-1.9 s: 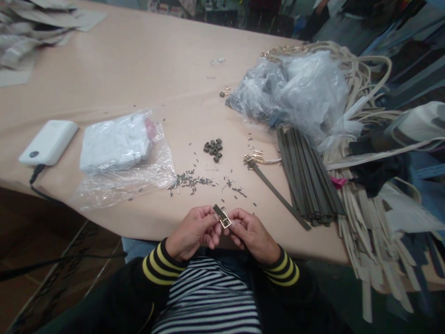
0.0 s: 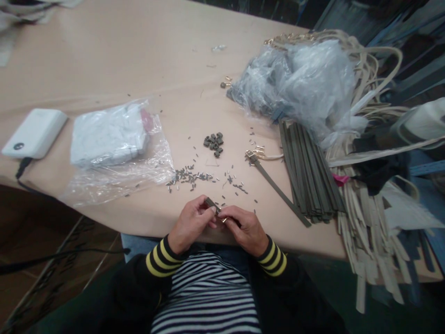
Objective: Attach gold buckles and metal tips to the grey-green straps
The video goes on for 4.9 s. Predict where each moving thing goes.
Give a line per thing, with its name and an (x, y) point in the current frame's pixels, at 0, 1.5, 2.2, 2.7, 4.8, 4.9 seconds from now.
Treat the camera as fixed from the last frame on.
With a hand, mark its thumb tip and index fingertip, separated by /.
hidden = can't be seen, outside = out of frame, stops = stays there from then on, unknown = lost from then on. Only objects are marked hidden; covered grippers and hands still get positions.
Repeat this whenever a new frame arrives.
grey-green strap: (231, 221) (236, 234) (227, 225) (229, 217) (221, 201) (222, 199)
gold buckle: (222, 219) (223, 217) (224, 221) (218, 217) (211, 199) (208, 198)
left hand: (219, 209)/(217, 213) (222, 214)/(222, 214) (219, 224)/(220, 226) (219, 218)/(215, 217) unknown
right hand: (225, 219)/(216, 220) (221, 220)/(223, 219) (220, 221)/(223, 221) (218, 218)/(219, 219) (216, 206)/(218, 207) (220, 204)/(219, 206)

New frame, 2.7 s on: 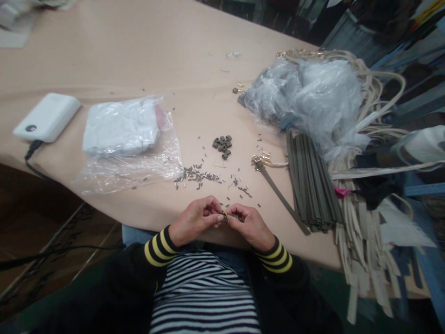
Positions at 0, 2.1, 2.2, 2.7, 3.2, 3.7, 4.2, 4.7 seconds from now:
grey-green strap: (235, 217) (227, 201) (230, 200) (239, 190) (226, 186) (244, 191) stops
gold buckle: (224, 216) (218, 199) (216, 197) (216, 191) (212, 188) (215, 191) (217, 195) (217, 197)
right hand: (224, 217)/(224, 219) (222, 205)/(224, 207) (227, 204)/(226, 206) (229, 162)/(228, 164) (226, 160)/(225, 163) (231, 189)/(232, 194) (221, 192)/(223, 189) (221, 195)/(222, 194)

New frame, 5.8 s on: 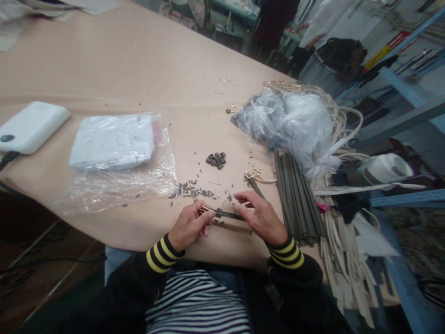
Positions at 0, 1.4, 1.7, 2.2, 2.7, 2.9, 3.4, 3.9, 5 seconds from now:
grey-green strap: (234, 216) (234, 223) (233, 223) (233, 225) (232, 223) (231, 221) (230, 219) (230, 220) (228, 223)
gold buckle: (207, 210) (209, 214) (207, 213) (209, 215) (211, 215) (208, 210) (206, 211) (209, 213) (211, 220)
left hand: (216, 212)/(212, 218) (219, 215)/(213, 221) (218, 214)/(211, 220) (219, 217)/(213, 218) (221, 216)/(214, 218) (220, 215)/(212, 216) (219, 212)/(211, 215) (220, 215)/(212, 217) (218, 227)/(215, 228)
right hand: (233, 209)/(231, 203) (222, 227)/(232, 235) (224, 225)/(230, 237) (227, 224)/(230, 236) (229, 222)/(236, 234) (226, 221)/(232, 232) (221, 222)/(223, 217) (220, 220)/(219, 217) (222, 228)/(225, 230)

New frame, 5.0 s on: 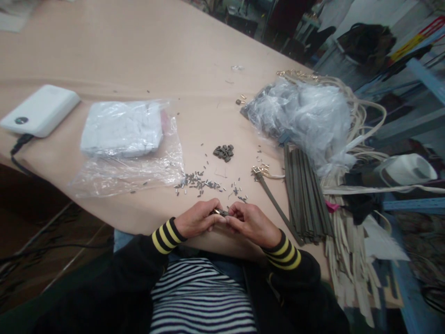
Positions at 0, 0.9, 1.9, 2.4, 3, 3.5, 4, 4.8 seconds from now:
grey-green strap: (233, 215) (245, 213) (265, 218) (261, 218) (271, 217) (275, 182) (279, 209) (279, 209)
gold buckle: (216, 212) (211, 207) (218, 213) (215, 215) (221, 208) (248, 174) stops
grey-green strap: hidden hidden hidden hidden hidden hidden (296, 170) (222, 209)
left hand: (224, 218)/(220, 219) (222, 213)/(222, 206) (219, 214)/(226, 212) (223, 219)/(224, 216) (223, 208)/(227, 203) (223, 200)/(224, 195) (223, 202)/(224, 198) (218, 195)/(216, 210)
right hand: (227, 220)/(230, 221) (232, 209)/(231, 205) (230, 212)/(229, 212) (229, 218)/(230, 216) (235, 214)/(233, 212) (261, 186)/(260, 185) (289, 170)/(286, 169) (221, 214)/(222, 214)

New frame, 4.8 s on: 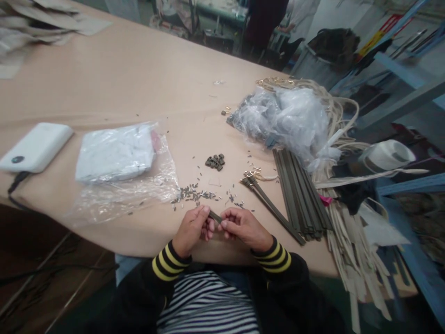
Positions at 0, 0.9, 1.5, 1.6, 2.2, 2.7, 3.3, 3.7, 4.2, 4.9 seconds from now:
grey-green strap: (218, 219) (241, 223) (237, 246) (242, 254) (245, 254) (247, 259) (245, 248) (240, 246) (228, 215) (215, 202)
left hand: (213, 206)/(213, 221) (206, 212)/(203, 224) (197, 197)/(194, 209) (203, 201)/(199, 214) (209, 208)/(209, 209) (209, 218)/(215, 225) (198, 202)/(198, 202) (205, 200)/(205, 210) (197, 199)/(201, 201) (208, 192)/(210, 189)
right hand: (217, 224)/(220, 223) (274, 210)/(264, 212) (217, 233)/(221, 236) (213, 228)/(216, 229) (209, 219)/(211, 220) (211, 224)/(210, 225) (217, 217)/(217, 219) (210, 215)/(212, 218) (232, 214)/(234, 223) (216, 204)/(220, 210)

